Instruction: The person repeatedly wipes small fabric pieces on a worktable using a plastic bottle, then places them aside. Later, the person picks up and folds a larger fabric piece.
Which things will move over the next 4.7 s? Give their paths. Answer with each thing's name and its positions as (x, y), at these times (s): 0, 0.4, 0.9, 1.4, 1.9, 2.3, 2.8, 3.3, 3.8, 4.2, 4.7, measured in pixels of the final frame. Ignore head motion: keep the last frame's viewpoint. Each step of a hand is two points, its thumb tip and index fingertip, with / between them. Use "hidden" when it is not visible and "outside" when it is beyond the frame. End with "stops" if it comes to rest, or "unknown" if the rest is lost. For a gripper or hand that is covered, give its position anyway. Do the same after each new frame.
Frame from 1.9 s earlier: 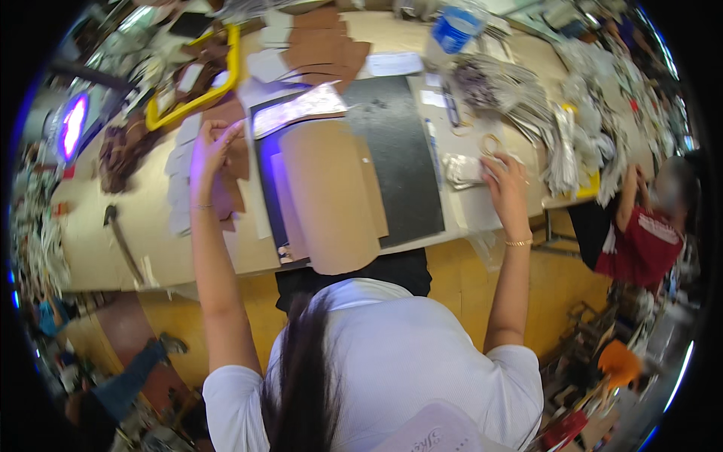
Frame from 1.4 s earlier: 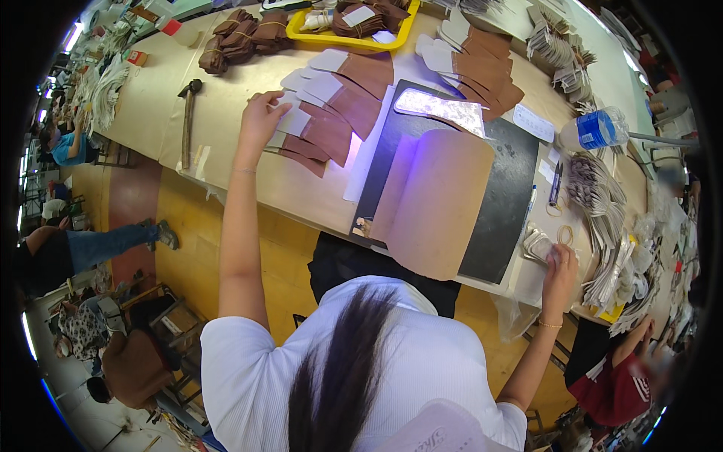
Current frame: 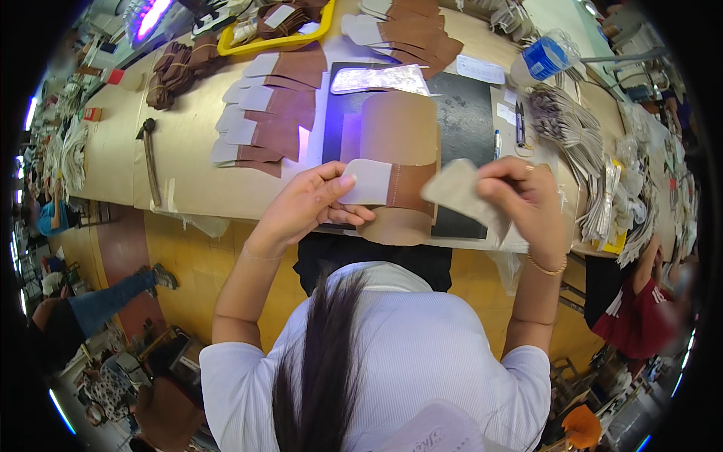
brown leather piece with grey tip: (395, 185) (398, 182) (402, 179) (406, 176) (397, 207) (398, 193) (400, 175) hidden hidden hidden hidden
shiny silver fabric piece: (469, 198) (403, 196) (405, 194) (415, 190) (400, 189) (425, 182) (394, 189) (396, 61) (389, 76) (383, 78) (383, 78)
shiny silver fabric piece: hidden (536, 195) (536, 195) (536, 195) (536, 195) (536, 195) (536, 195) (536, 195) (536, 195) (527, 192) (599, 200)
left hand: (348, 172)/(364, 177) (333, 149)/(371, 180) (339, 151)/(373, 180) (362, 177)/(372, 184) (357, 179)/(365, 186) (344, 174)/(356, 181) (355, 182)/(365, 188) (347, 56)/(351, 58) (342, 77)/(330, 68) (239, 100)/(235, 97) (246, 133)/(233, 125)
right hand: (477, 184)/(477, 182) (390, 180)/(409, 173) (390, 176)/(409, 172) (447, 197)/(454, 169) (434, 186)/(446, 159) (344, 251)/(341, 179) (436, 231)/(438, 167) (563, 230)/(596, 190) (544, 201)/(555, 183) (535, 201)/(539, 190) (600, 210)/(602, 212)

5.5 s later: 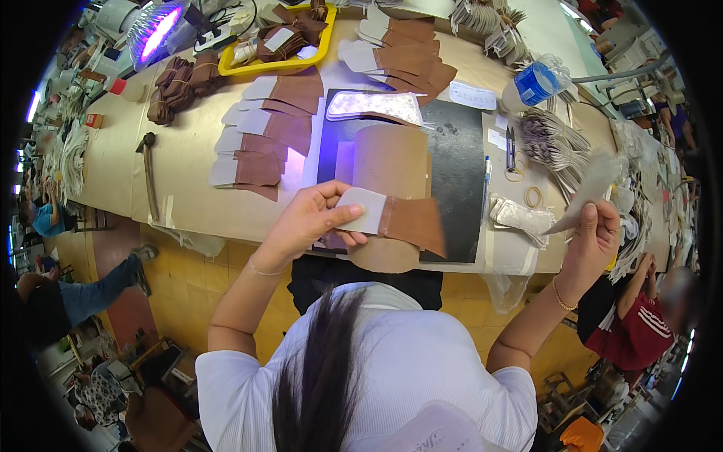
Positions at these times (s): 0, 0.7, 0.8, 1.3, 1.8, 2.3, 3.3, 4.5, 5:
brown leather piece with grey tip: (395, 218) hidden hidden hidden (392, 239) (383, 233) hidden hidden hidden
shiny silver fabric piece: (587, 194) (388, 219) (388, 219) (396, 217) (393, 214) (386, 213) (380, 107) stops
brown leather piece with grey tip: hidden hidden hidden hidden hidden hidden hidden (275, 126) (348, 173)
shiny silver fabric piece: (521, 218) (521, 218) (521, 218) (521, 218) (521, 218) (521, 218) (521, 218) (520, 216) (564, 208)
left hand: (360, 204)/(362, 198) (331, 173)/(360, 210) (332, 172)/(360, 210) (359, 202)/(364, 212) (355, 204)/(358, 216) (352, 200)/(355, 212) (344, 93)/(333, 103) (250, 119)/(238, 113) (282, 150)/(286, 125)
right hand: (587, 203)/(591, 199) (398, 213)/(407, 207) (397, 213)/(407, 207) (411, 219)/(413, 199) (427, 214)/(438, 185) (402, 226)/(406, 183) (551, 220)/(535, 198) (539, 221)/(545, 218) (565, 220)/(573, 201)

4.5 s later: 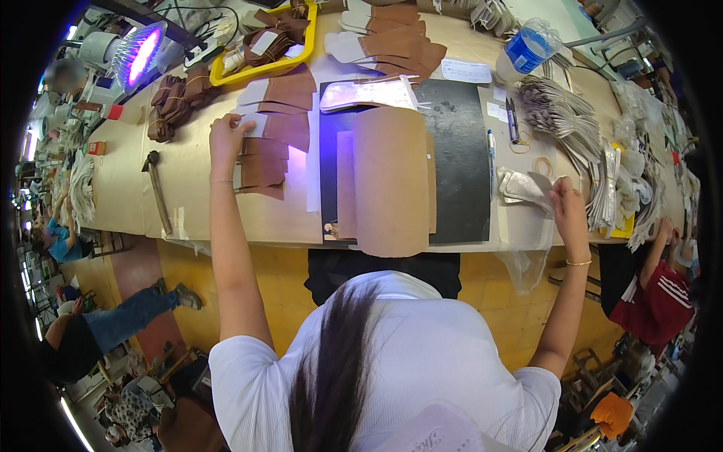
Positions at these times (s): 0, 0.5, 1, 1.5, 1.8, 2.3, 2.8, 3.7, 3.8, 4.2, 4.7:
brown leather piece with grey tip: (275, 128) (344, 162) (368, 196) (380, 195) (387, 195) (398, 194) hidden hidden hidden hidden hidden
shiny silver fabric piece: (531, 189) (574, 175) (417, 215) (400, 209) (402, 209) (397, 211) (425, 188) (408, 110) (386, 77) (367, 95) (367, 95)
left hand: (248, 124)/(236, 120) (275, 148)/(277, 124) (337, 179)/(360, 192) (335, 173)/(362, 198) (360, 194)/(364, 201) (349, 202)/(350, 208) (345, 200)/(351, 203) (336, 111)/(345, 114) (336, 79)/(336, 90) (316, 93)/(303, 102) (244, 103)/(229, 97)
right hand: (551, 193)/(557, 189) (577, 188)/(583, 168) (421, 201)/(427, 195) (401, 195)/(408, 191) (401, 196)/(408, 192) (436, 211)/(441, 174) (363, 254)/(347, 204) (549, 181)/(526, 148) (555, 185)/(537, 157) (539, 194)/(542, 179) (535, 200)/(540, 184)

